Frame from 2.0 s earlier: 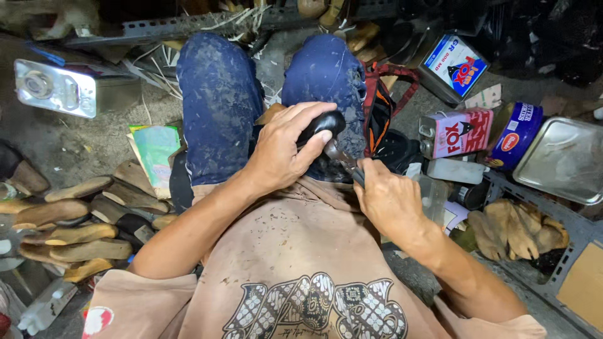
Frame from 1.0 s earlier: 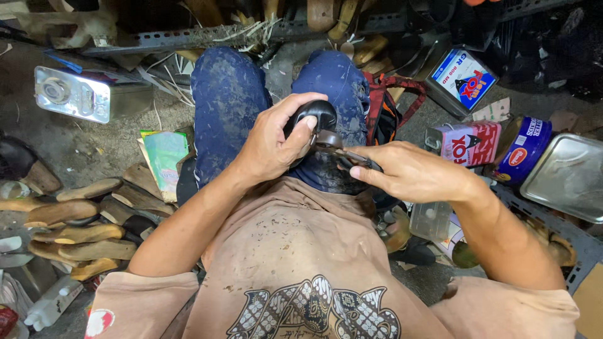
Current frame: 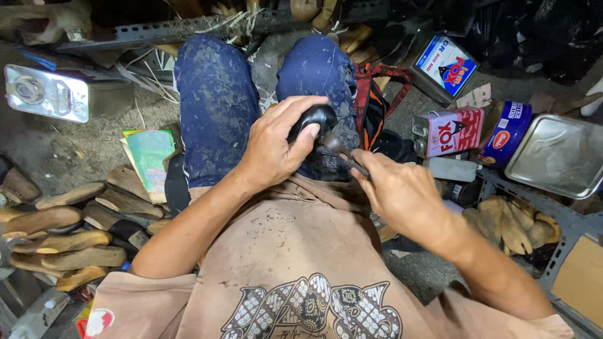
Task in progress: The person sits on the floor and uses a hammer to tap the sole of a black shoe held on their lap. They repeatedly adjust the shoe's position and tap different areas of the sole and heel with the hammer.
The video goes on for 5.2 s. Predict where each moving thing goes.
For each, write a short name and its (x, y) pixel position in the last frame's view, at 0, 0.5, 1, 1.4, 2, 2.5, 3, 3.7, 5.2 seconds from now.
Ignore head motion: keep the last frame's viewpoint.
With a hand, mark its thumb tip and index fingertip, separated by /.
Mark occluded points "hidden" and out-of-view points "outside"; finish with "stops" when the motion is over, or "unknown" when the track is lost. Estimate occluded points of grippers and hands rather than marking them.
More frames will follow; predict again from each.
black leather shoe on a wooden last: (313, 123) (314, 127) (297, 108) (308, 124) (306, 111) (298, 114) (305, 124) (276, 121) (267, 110)
metal pincers with dark handles: (351, 160) (347, 166) (337, 145) (343, 166) (336, 198) stops
cobbler's hammer with wooden handle: hidden hidden hidden hidden hidden outside (429, 100) (376, 99) (328, 118)
left hand: (314, 126)/(325, 99) (323, 135)/(331, 107) (298, 104)/(310, 82) (313, 127)/(322, 102) (317, 119)/(320, 89) (320, 119)/(297, 66) (328, 129)/(307, 73) (281, 82)/(247, 45) (279, 106)/(243, 58)
right hand: (362, 178)/(358, 162) (348, 183)/(350, 165) (344, 154)/(332, 139) (343, 175)/(342, 167) (351, 141)/(344, 115) outside (379, 108)/(382, 110) (359, 116)/(355, 104) (306, 127)/(307, 150)

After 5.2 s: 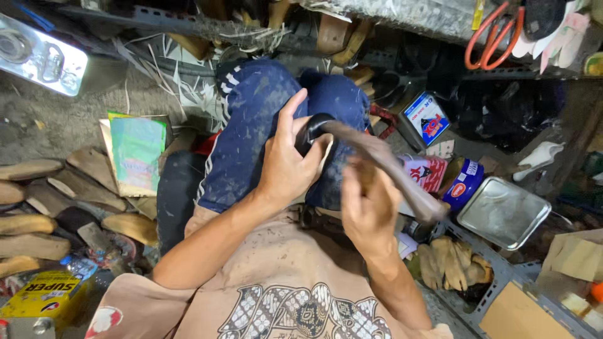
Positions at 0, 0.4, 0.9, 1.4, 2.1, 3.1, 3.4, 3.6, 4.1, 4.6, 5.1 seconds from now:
black leather shoe on a wooden last: (313, 139) (314, 165) (304, 145) (304, 153) (303, 151) (345, 168) (344, 164) (344, 167) (343, 163) (336, 188) (310, 210)
cobbler's hammer with wooden handle: (373, 162) (444, 188) (467, 188) (446, 189) (540, 217) (475, 188) (530, 206) (522, 193) (492, 168) (513, 84) (527, 89)
left hand: (324, 138)/(304, 88) (344, 140)/(347, 105) (338, 156)/(340, 106) (340, 159)/(343, 111) (339, 162)/(344, 115) (368, 184)/(367, 146) (361, 172)/(365, 147) (362, 172)/(364, 148) (363, 168)/(365, 144) (353, 224)/(361, 190) (319, 259)/(327, 217)
right hand: (353, 165)/(345, 184) (409, 172)/(392, 174) (391, 176)/(385, 174) (375, 173)/(379, 199) (425, 176)/(413, 180) (416, 180)/(408, 176) (450, 194)/(435, 207) (448, 180)/(439, 181) (418, 168)/(417, 202) (457, 73)/(459, 34) (458, 3)/outside

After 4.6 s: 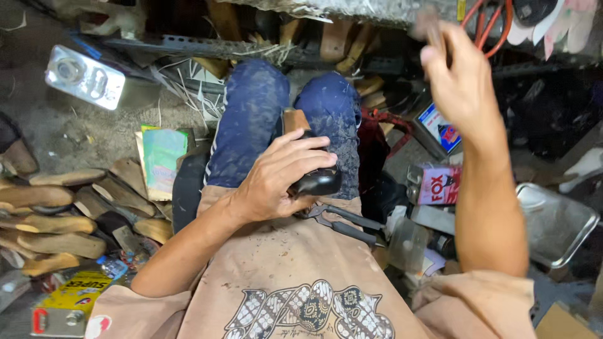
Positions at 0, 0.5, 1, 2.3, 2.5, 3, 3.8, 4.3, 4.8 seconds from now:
black leather shoe on a wooden last: (309, 162) (285, 183) (277, 210) (232, 133) (234, 138) (261, 122) (281, 148) (327, 129) (333, 129)
metal pincers with dark handles: (339, 220) (339, 220) (339, 220) (357, 212) (356, 205) (355, 188) (369, 199) (368, 192) (357, 166)
cobbler's hammer with wooden handle: (433, 33) (440, 26) (446, 19) stops
left hand: (326, 197)/(332, 163) (294, 230)/(303, 191) (284, 251)/(291, 203) (197, 177)/(211, 114) (162, 125)/(232, 80) (229, 100)/(269, 85) (246, 136)/(290, 143) (329, 145)/(322, 107) (330, 139)/(341, 114)
right hand: (431, 55)/(430, 19) outside (342, 156)/(338, 130) (363, 197)/(348, 196) (354, 201)/(336, 192) (347, 192)/(337, 188) (385, 197)/(349, 191) (354, 205)/(349, 200) (363, 187)/(348, 178)

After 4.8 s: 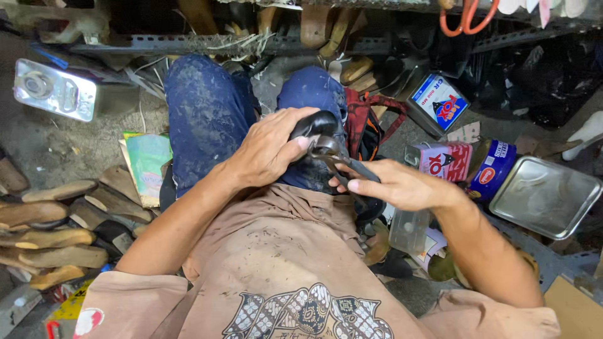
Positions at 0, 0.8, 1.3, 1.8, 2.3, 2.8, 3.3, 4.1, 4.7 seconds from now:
black leather shoe on a wooden last: (311, 128) (305, 131) (314, 130) (308, 127) (292, 141) (291, 134) (298, 130) (308, 128) (301, 131)
metal pincers with dark handles: (341, 164) (350, 199) (347, 173) (351, 154) (357, 159) (347, 152) (344, 156) (354, 147) (344, 161)
left hand: (308, 140)/(319, 111) (307, 148)/(320, 107) (312, 148)/(322, 107) (305, 145)/(313, 106) (313, 148)/(329, 125) (301, 135)/(312, 108) (310, 132)/(312, 106) (312, 135)/(322, 108) (312, 137)/(320, 113)
right hand: (348, 188)/(333, 176) (354, 219)/(335, 203) (348, 186)/(338, 172) (361, 172)/(358, 172) (381, 174)/(370, 150) (376, 168)/(369, 147) (356, 171)/(357, 155) (376, 161)/(367, 147) (356, 180)/(360, 163)

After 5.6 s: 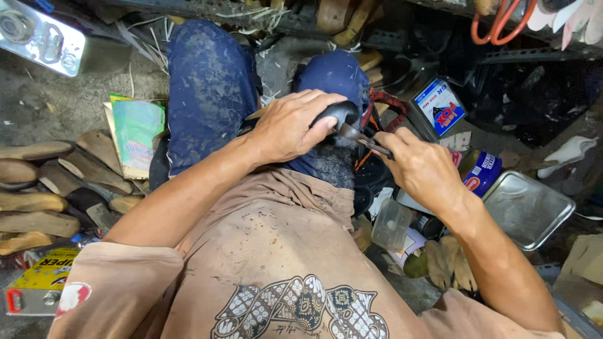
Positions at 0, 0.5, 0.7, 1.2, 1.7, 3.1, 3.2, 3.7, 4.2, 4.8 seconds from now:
metal pincers with dark handles: (367, 143) (357, 153) (363, 146) (354, 155) (358, 163) (360, 158) (361, 149) (364, 143) (353, 156) (354, 172)
left hand: (330, 120)/(342, 99) (336, 122)/(342, 100) (332, 119)/(341, 96) (335, 122)/(347, 99) (335, 132)/(345, 112) (336, 114)/(351, 93) (336, 114)/(351, 94) (335, 113)/(352, 94) (335, 123)/(350, 104) (338, 122)/(350, 102)
right hand: (382, 156)/(375, 140) (361, 165)/(366, 155) (364, 156)/(356, 153) (355, 161)/(350, 151) (368, 177)/(367, 161) (359, 170)/(350, 156) (363, 164)/(353, 151) (366, 157)/(357, 150) (352, 163)/(355, 156) (358, 182)/(352, 170)

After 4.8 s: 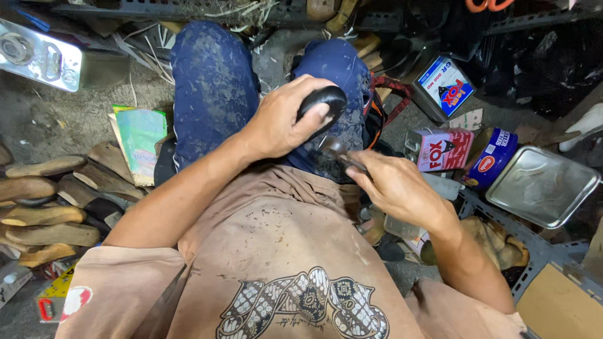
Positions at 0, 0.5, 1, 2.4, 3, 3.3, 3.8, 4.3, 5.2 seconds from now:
black leather shoe on a wooden last: (319, 107) (318, 101) (326, 104) (321, 106) (319, 110) (314, 108) (317, 109) (317, 107) (321, 122)
metal pincers with dark handles: (350, 160) (357, 125) (360, 136) (346, 145) (343, 165) (347, 151) (337, 163) (353, 140) (333, 199)
left hand: (326, 109)/(337, 88) (321, 97)/(336, 79) (328, 111)/(340, 88) (327, 106)/(339, 87) (326, 112)/(338, 89) (320, 101)/(336, 81) (322, 102)/(335, 83) (322, 104)/(335, 85) (348, 130)/(347, 106)
right hand: (354, 169)/(347, 158) (354, 141)/(351, 145) (365, 152)/(362, 136) (346, 151)/(348, 138) (345, 176)/(340, 166) (346, 161)/(329, 153) (345, 175)/(343, 154) (355, 153)/(344, 145) (371, 140)/(366, 117)

